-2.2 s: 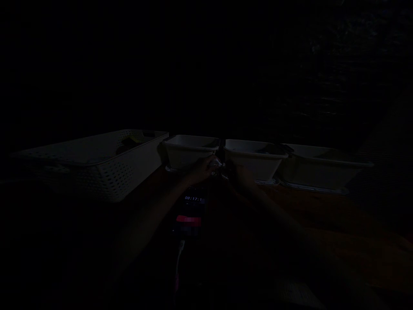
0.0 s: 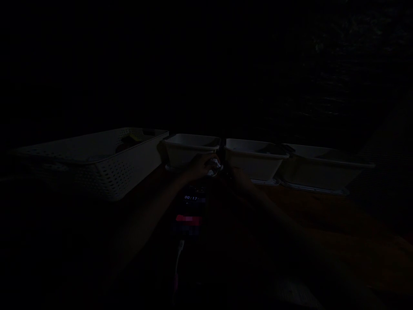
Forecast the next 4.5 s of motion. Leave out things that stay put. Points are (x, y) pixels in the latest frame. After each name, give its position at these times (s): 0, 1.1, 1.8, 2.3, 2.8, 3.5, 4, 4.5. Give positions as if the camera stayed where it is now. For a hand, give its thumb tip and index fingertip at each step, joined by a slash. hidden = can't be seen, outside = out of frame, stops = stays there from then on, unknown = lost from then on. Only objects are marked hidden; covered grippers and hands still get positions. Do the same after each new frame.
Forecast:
left hand: (216, 166)/(220, 164) (216, 166)/(218, 161) (215, 165)/(216, 161) (215, 168)/(218, 164) (214, 163)/(215, 157) (219, 169)/(218, 164) stops
right hand: (220, 177)/(222, 162) (221, 171)/(225, 163) (222, 175)/(226, 159) (224, 174)/(225, 168) (226, 170)/(228, 163) (227, 171)/(226, 171) (227, 171)/(226, 172) (227, 172)/(227, 169)

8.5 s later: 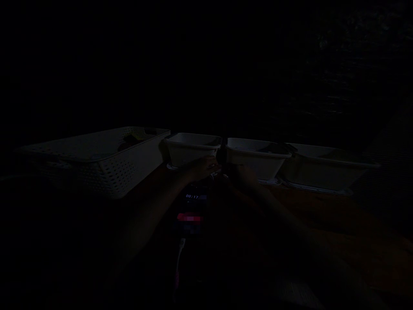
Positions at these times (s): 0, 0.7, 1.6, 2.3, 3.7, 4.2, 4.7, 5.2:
small white wipe: (213, 169) (214, 169) (215, 168) (215, 164) (217, 161) (218, 161) stops
left hand: (221, 168)/(219, 170) (220, 167)/(219, 169) (220, 169)/(221, 169) (217, 163)/(218, 150) (217, 161)/(219, 153) (218, 162)/(220, 158) (220, 165)/(220, 164) (220, 165)/(221, 162)
right hand: (224, 174)/(226, 171) (225, 174)/(227, 171) (226, 173)/(227, 171) (230, 168)/(232, 165) (225, 169)/(228, 162) (227, 165)/(227, 169) (222, 175)/(229, 158) (220, 173)/(225, 160)

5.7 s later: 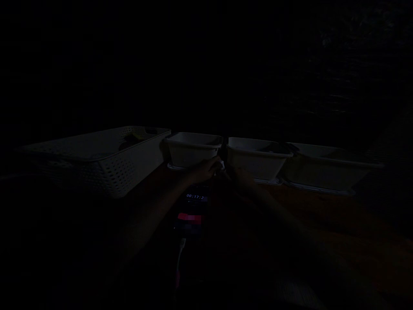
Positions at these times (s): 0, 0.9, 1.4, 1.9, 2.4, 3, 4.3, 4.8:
left hand: (220, 167)/(223, 165) (220, 164)/(222, 161) (218, 162)/(219, 157) (228, 172)/(229, 168) (225, 174)/(229, 167) (229, 175)/(228, 163) (223, 173)/(229, 171) (228, 171)/(228, 170)
right hand: (220, 172)/(223, 168) (224, 170)/(229, 169) (225, 168)/(228, 159) (227, 173)/(233, 172) (227, 176)/(231, 174) (230, 174)/(233, 172) (230, 179)/(232, 178) (230, 176)/(231, 174)

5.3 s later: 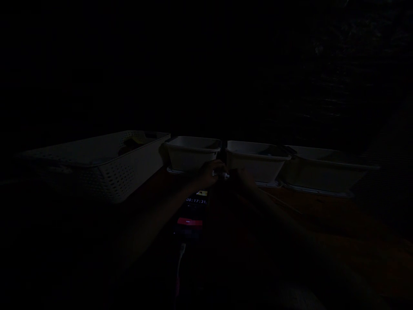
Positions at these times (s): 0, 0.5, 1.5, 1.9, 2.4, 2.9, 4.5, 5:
small shiny metal object: (226, 176) (227, 173) (229, 170) (226, 165) (224, 165) (225, 167) (226, 167) (232, 163)
small white wipe: (219, 174) (219, 172) (219, 167) (214, 156) (212, 158) (214, 160) (214, 163) (214, 157)
left hand: (221, 176)/(227, 175) (225, 179)/(229, 166) (224, 173)/(227, 166) (216, 158)/(214, 150) (220, 162)/(216, 150) (220, 163)/(216, 151) (222, 166)/(219, 156) (219, 163)/(222, 153)
right hand: (228, 180)/(230, 179) (228, 180)/(230, 176) (227, 180)/(230, 175) (227, 167)/(231, 160) (227, 170)/(228, 166) (225, 169)/(227, 166) (224, 170)/(228, 156) (233, 164)/(230, 153)

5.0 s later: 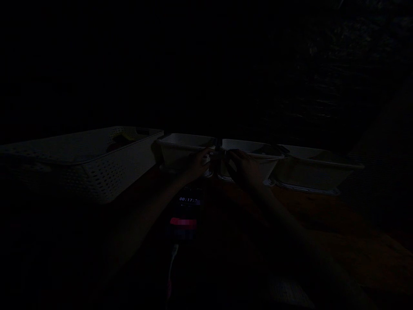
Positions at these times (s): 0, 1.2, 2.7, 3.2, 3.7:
small shiny metal object: (227, 162) (233, 130) hidden hidden hidden
left hand: (214, 162)/(217, 152) (206, 161)/(214, 148) stops
right hand: (228, 163)/(225, 152) (239, 135)/(239, 126) unknown

